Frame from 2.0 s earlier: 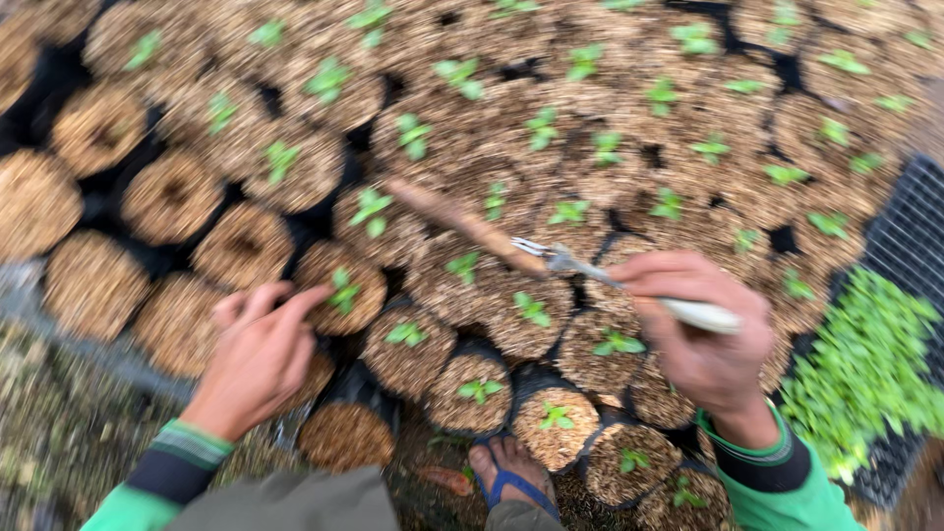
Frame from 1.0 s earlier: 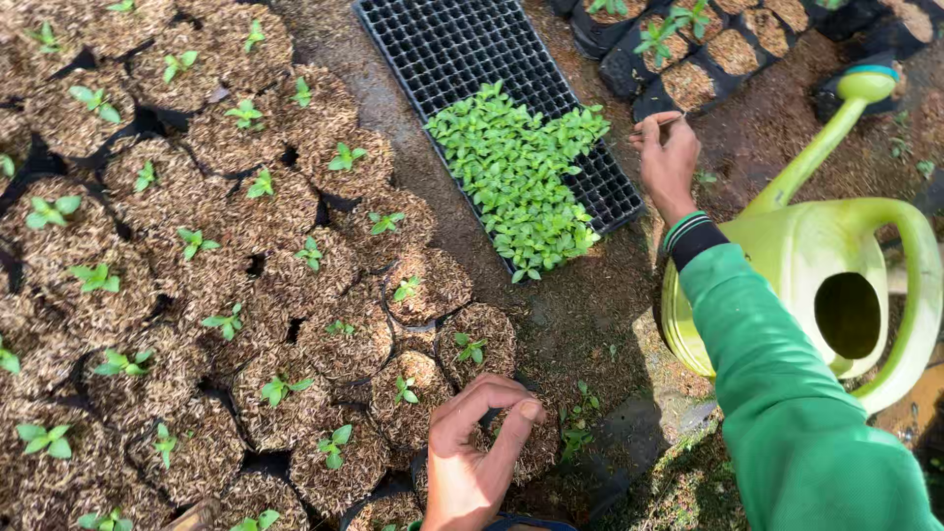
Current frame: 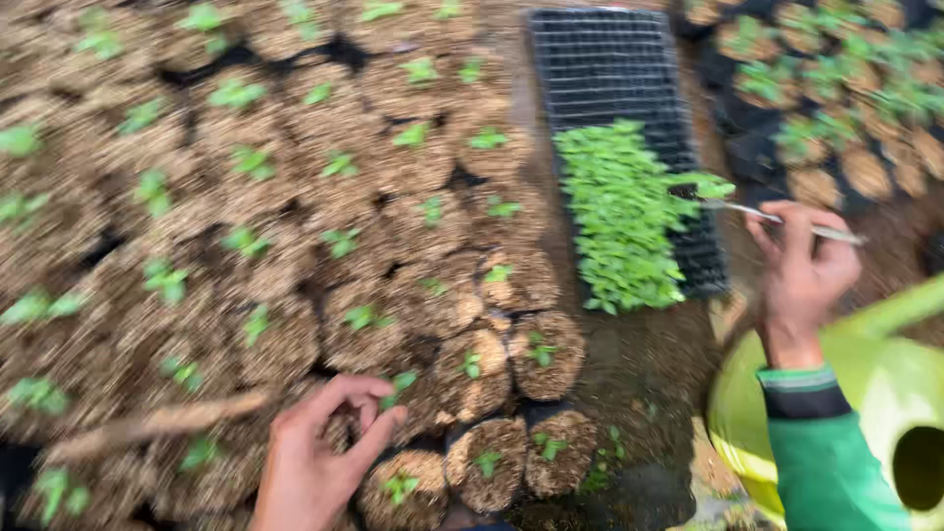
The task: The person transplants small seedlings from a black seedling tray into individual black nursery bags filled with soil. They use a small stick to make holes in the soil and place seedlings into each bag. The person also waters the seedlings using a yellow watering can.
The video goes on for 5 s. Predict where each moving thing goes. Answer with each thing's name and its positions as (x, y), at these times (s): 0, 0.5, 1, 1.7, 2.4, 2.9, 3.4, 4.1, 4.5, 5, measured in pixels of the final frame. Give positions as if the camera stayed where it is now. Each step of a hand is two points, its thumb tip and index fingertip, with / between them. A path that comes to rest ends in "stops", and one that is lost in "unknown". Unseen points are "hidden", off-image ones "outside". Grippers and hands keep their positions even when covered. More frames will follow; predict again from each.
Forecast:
metal fork: (774, 218) (118, 495) outside outside (184, 386) (745, 263) (742, 211) (726, 215) (675, 219) outside
small green seedling: (711, 186) outside outside outside stops
small green seedling: hidden hidden hidden hidden hidden hidden hidden hidden (589, 217) outside
left hand: (396, 414)/(389, 389) outside outside outside outside (536, 408)/(546, 377) (602, 434)/(605, 394) (562, 401)/(573, 396) (348, 380)/(355, 388) outside
right hand: (797, 215)/(790, 218) (110, 495)/(100, 501) outside outside (191, 382)/(192, 380) (772, 255)/(762, 257) (752, 197)/(745, 204) (743, 203)/(736, 205) (696, 213)/(683, 223) outside

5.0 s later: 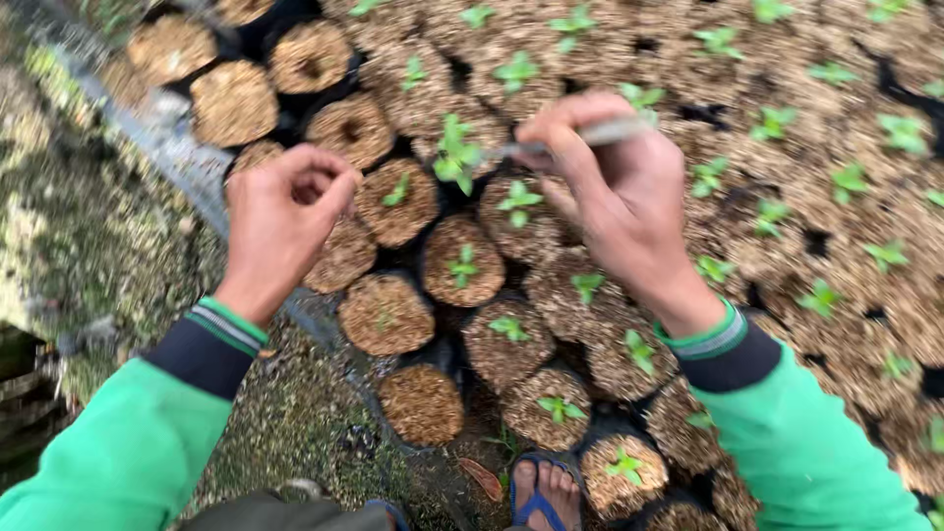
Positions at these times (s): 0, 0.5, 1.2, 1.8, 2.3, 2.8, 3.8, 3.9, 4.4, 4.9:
metal fork: (568, 140) (361, 62) (385, 77) (799, 172) outside outside outside outside outside outside
small green seedling: (456, 152) (356, 122) stops
small green seedling: hidden hidden hidden hidden hidden hidden outside (865, 301) (308, 35) (309, 58)
left hand: (351, 179)/(350, 174) (341, 182)/(341, 155) (335, 159)/(334, 130) (422, 163)/(419, 128) outside outside (583, 235)/(586, 218) (531, 200)/(544, 179) (305, 113)/(302, 106) (307, 98)/(306, 75)
right hand: (561, 140)/(547, 138) (341, 78)/(356, 82) (361, 84)/(370, 84) (829, 176)/(819, 162) outside outside outside outside outside (298, 16)/(309, 17)

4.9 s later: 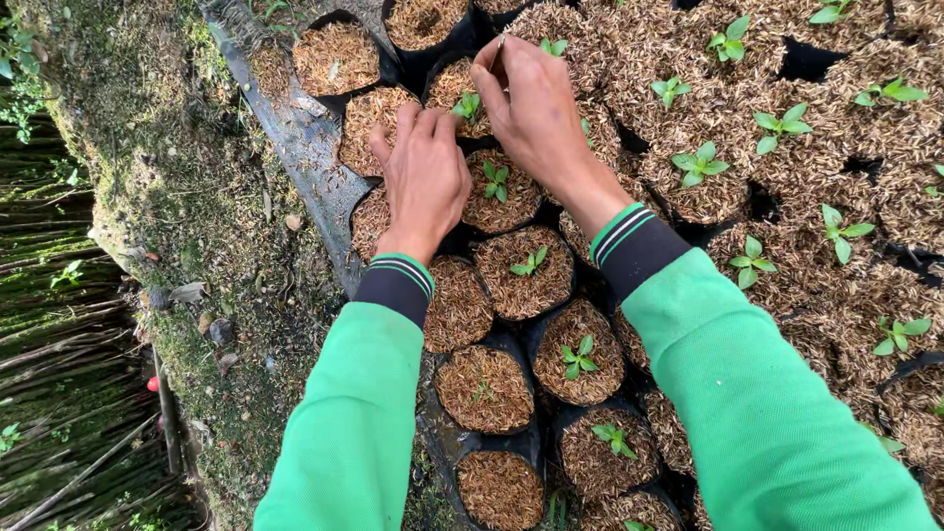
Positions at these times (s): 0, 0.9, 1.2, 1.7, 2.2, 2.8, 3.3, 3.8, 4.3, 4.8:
metal fork: (497, 52) (558, 84) (911, 233) outside outside outside outside outside (568, 43) hidden
small green seedling: hidden hidden hidden hidden hidden hidden outside outside (493, 75) (457, 47)
left hand: (451, 142)/(455, 117) (442, 146)/(456, 85) (652, 195)/(664, 159) outside outside outside outside (650, 232)/(634, 243) (406, 133)/(405, 138) (368, 102)/(370, 95)
right hand: (475, 69)/(485, 70) (530, 88)/(533, 87) (920, 233)/(918, 221) outside outside outside outside outside (558, 42)/(552, 37) unknown

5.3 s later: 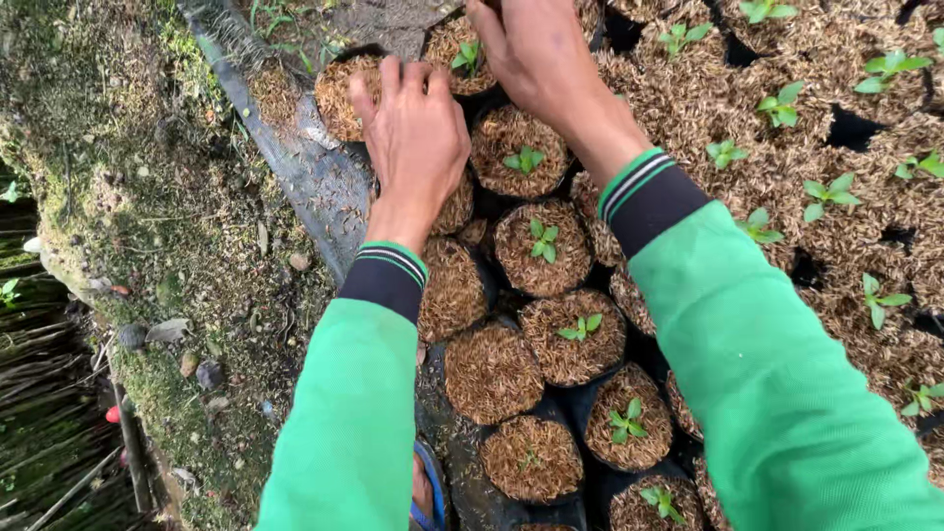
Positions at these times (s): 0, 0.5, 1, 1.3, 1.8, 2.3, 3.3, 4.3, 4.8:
metal fork: hidden hidden (530, 1) (607, 33) outside outside hidden hidden hidden
wooden stick: (754, 436) (754, 436) (754, 436) (754, 436) (754, 436) (754, 436) (754, 436) (601, 202) (523, 195)
small green seedling: (515, 88) (477, 58) (472, 67) (472, 73) (472, 73) (472, 73) (472, 73) hidden hidden
left hand: (450, 102)/(445, 77) (449, 107)/(469, 72) (444, 98)/(456, 43) (477, 134)/(467, 101) (661, 271)/(642, 275) outside outside (397, 415)/(408, 403) (426, 343)/(451, 327)

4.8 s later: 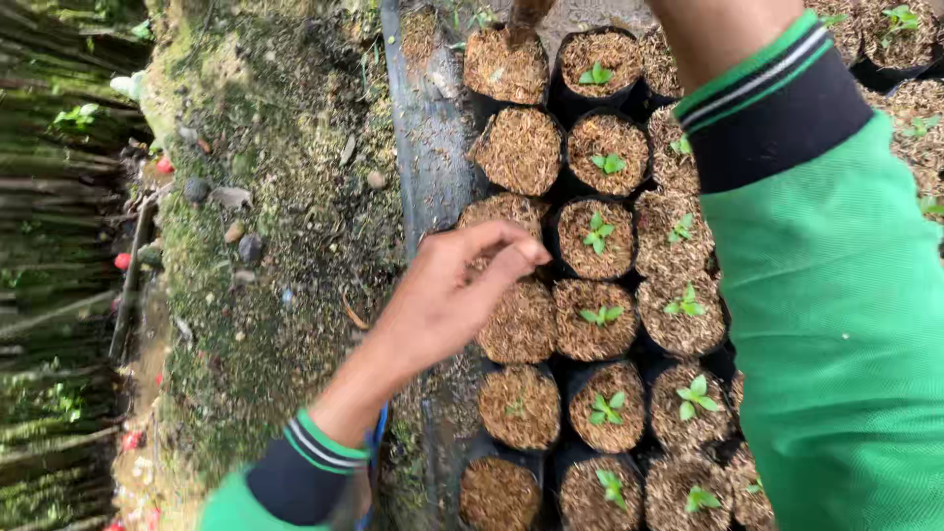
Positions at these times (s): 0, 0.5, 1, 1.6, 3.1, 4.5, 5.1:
wooden stick: (621, 182) (565, 155) (516, 131) (521, 203) (568, 430) (656, 504) outside
left hand: (520, 249)/(534, 251) (438, 239)/(476, 245) (419, 252)/(458, 258) (426, 253)/(444, 232) (415, 337)/(432, 310) (522, 456)/(522, 434) (457, 421)/(458, 393)

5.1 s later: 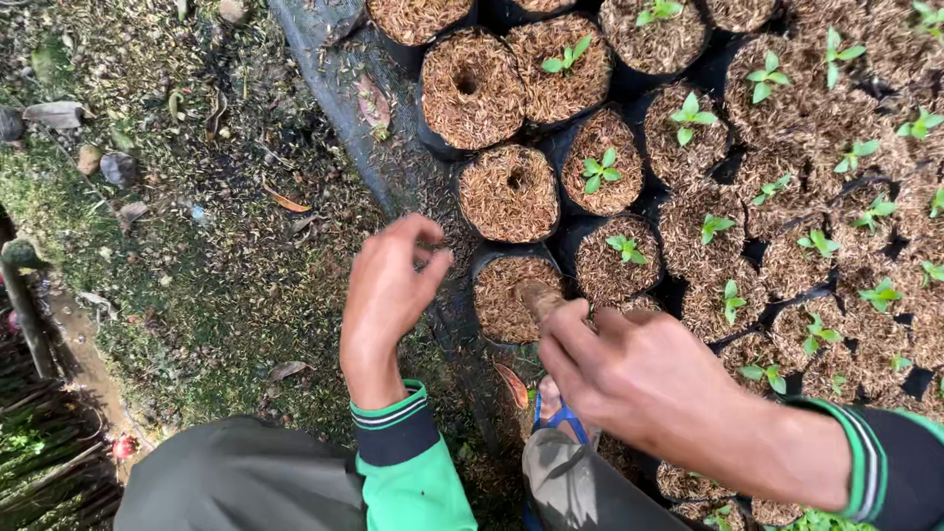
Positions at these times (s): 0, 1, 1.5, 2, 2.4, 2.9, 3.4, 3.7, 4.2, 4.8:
wooden stick: (558, 314) (759, 348) (566, 419) (519, 367) hidden hidden hidden hidden hidden hidden
left hand: (444, 257)/(435, 229) (525, 314)/(474, 245) (478, 347)/(447, 252) (623, 278)/(612, 290) (838, 446)/(839, 433) outside outside outside outside outside
right hand: (587, 373)/(550, 322) (785, 389)/(810, 359) (580, 451)/(578, 424) (532, 402)/(539, 378) (673, 482)/(666, 467) (677, 501)/(679, 508) outside outside outside outside

